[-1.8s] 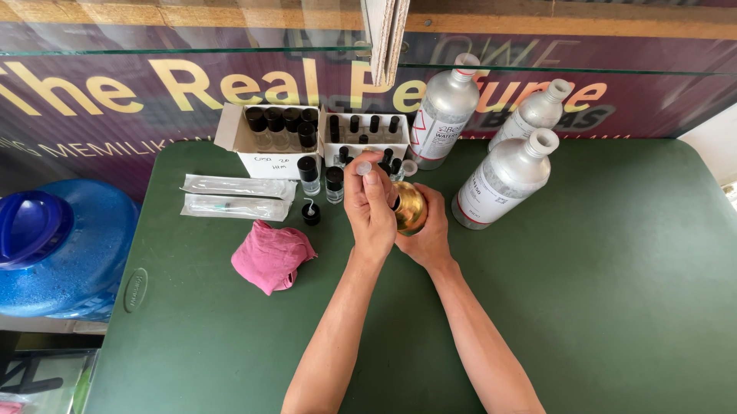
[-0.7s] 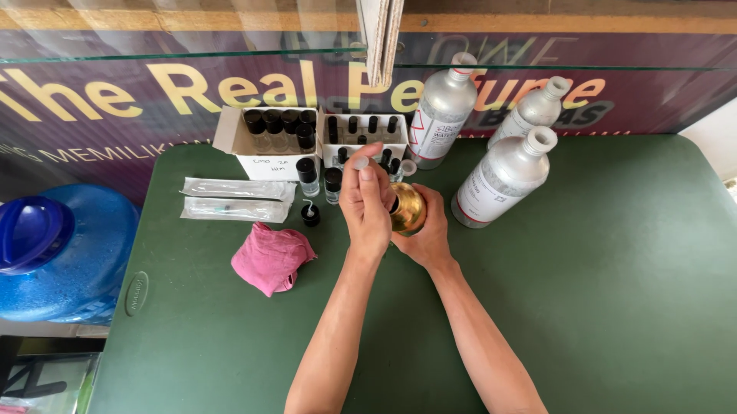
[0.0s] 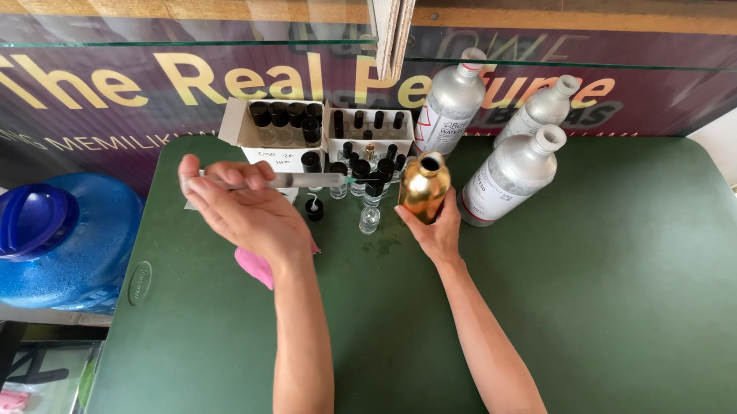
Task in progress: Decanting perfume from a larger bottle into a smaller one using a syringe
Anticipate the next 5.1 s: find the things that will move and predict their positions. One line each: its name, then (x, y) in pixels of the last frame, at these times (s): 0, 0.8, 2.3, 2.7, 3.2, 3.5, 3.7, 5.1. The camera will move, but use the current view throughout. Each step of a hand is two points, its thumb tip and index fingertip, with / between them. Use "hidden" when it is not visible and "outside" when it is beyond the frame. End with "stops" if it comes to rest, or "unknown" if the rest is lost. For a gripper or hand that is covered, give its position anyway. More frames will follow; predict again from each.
clear plastic syringe: (282, 179) (351, 166) (427, 203) (465, 209) (457, 208) (470, 212) (472, 213) (423, 204)
small clear glass bottle: (370, 220) (370, 220) (375, 225) (380, 226) (380, 229) stops
left hand: (195, 183)/(192, 159) (350, 161)/(363, 142) (387, 231)/(370, 221) (385, 235)/(373, 223) (386, 235)/(374, 224) (387, 239)/(375, 228) (388, 239)/(376, 228) (393, 238)/(380, 222)
right hand: (396, 210)/(432, 183) (402, 205)/(437, 178) (505, 187)/(446, 215) (536, 185)/(487, 215) (527, 183)/(478, 216) (545, 187)/(497, 219) (544, 189)/(497, 222) (461, 175)/(453, 178)

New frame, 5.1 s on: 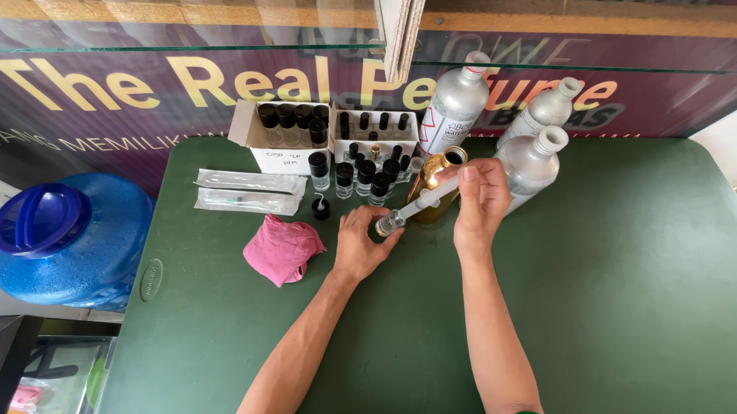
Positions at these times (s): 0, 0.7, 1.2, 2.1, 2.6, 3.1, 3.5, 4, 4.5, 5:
clear plastic syringe: (431, 197) (432, 175) (430, 174) (438, 173) (467, 171) (437, 177) (455, 174) (423, 174) (425, 171) (428, 169)
small clear glass bottle: (387, 225) (390, 222) (389, 220) (390, 214) (394, 217) (381, 210) stops
left hand: (398, 232)/(386, 215) (402, 228)/(386, 214) (400, 226)/(385, 212) (396, 221)/(392, 197) (405, 226)/(393, 204) (394, 214)/(377, 202) (395, 217)/(376, 205) stops
right hand: (469, 168)/(461, 171) (406, 185)/(468, 134) (412, 180)/(465, 133) (422, 177)/(480, 130) (457, 168)/(523, 134) (418, 178)/(476, 142) (439, 170)/(508, 140) (413, 179)/(475, 132) (420, 178)/(469, 132) (425, 177)/(477, 130)

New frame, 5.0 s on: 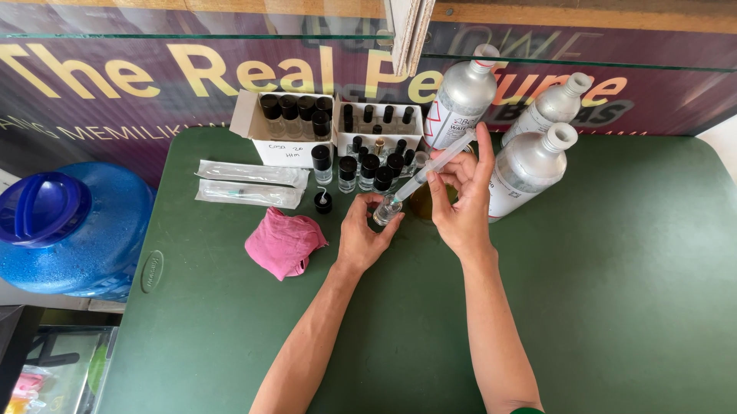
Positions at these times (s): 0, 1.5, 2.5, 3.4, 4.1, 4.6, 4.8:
clear plastic syringe: (435, 167) (424, 171) (431, 175) (431, 174) (432, 175) (459, 175) (460, 175)
right hand: (432, 174)/(486, 128) (413, 179)/(458, 139) (415, 177)/(465, 138) (417, 179)/(465, 134) (418, 174)/(463, 136) (440, 171)/(506, 144) (442, 170)/(511, 144)

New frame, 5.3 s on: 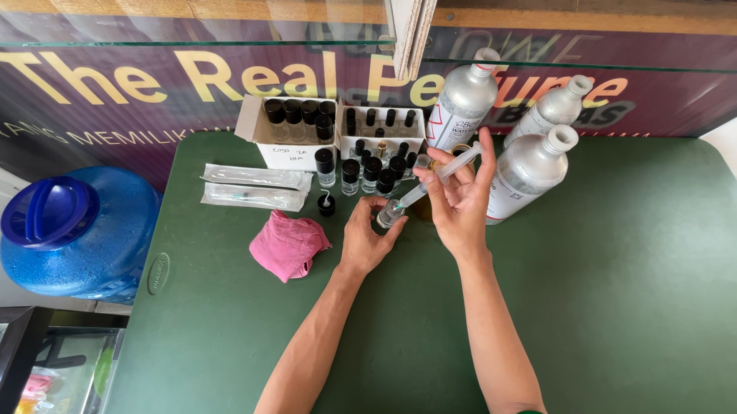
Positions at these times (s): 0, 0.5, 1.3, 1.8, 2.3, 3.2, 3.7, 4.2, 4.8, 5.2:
clear plastic syringe: (439, 177) (440, 190) (439, 195) (464, 195) (430, 196) (452, 197) (427, 194) (455, 191) stops
right hand: (429, 175)/(486, 134) (465, 171)/(476, 139) (496, 174)/(433, 169) (524, 176)/(478, 167) (470, 175)/(416, 187) (508, 173)/(460, 186) (473, 170)/(423, 205) (517, 164)/(460, 201) (497, 161)/(453, 193) (508, 158)/(458, 196)

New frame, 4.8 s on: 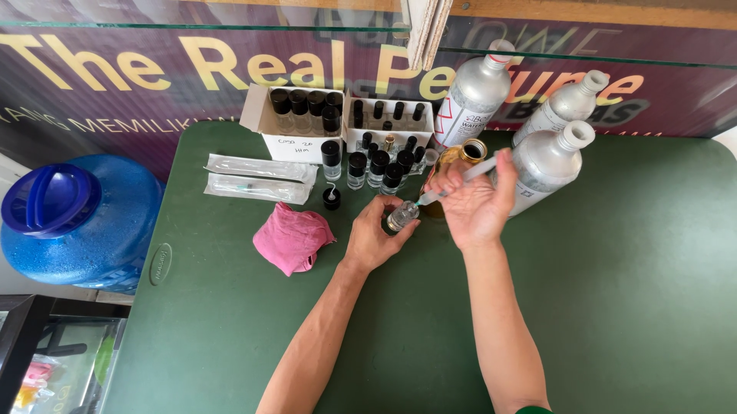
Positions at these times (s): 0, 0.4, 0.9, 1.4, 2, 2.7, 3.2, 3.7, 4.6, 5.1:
clear plastic syringe: (461, 179) (466, 182) (452, 188) (454, 185) (480, 181) (451, 186) (461, 182) (469, 184) (459, 191) (436, 201)
right hand: (515, 155)/(467, 186) (527, 151)/(473, 190) (505, 155)/(461, 195) (514, 161)/(457, 194) (550, 157)/(494, 185) (499, 157)/(454, 189) (523, 161)/(465, 189) (532, 159)/(482, 186) (505, 161)/(469, 196) (471, 167)/(448, 209)

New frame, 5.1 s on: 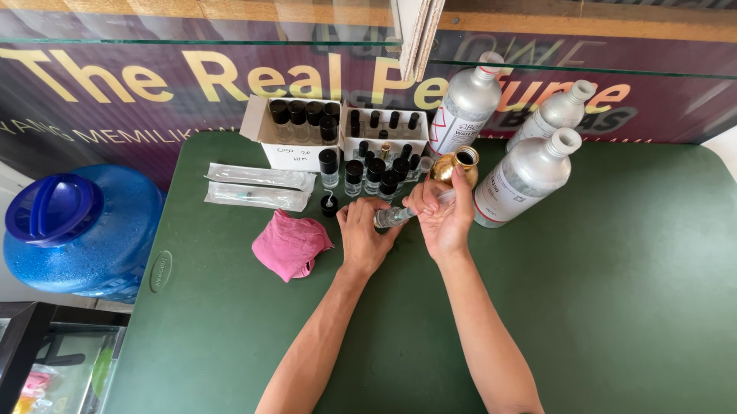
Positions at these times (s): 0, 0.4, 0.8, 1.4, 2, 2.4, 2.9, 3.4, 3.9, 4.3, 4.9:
clear plastic syringe: (430, 204) (453, 197) (435, 190) (460, 200) (451, 199) (450, 198) (439, 199) (435, 199) (436, 201) (431, 200) (433, 185)
left hand: (403, 219)/(387, 209) (404, 219)/(386, 207) (413, 228)/(406, 205) (411, 224)/(399, 205) (414, 229)/(403, 212) (418, 226)/(403, 210) (415, 227)/(397, 213) (414, 226)/(398, 209) (417, 228)/(398, 211) stops
right hand: (463, 170)/(442, 211) (500, 166)/(469, 206) (472, 162)/(421, 181) (509, 176)/(470, 207) (487, 167)/(466, 205) (494, 168)/(458, 203) (472, 175)/(442, 204) (469, 173)/(428, 198) (469, 178)/(475, 160) (455, 178)/(449, 170) (423, 181)/(444, 154)

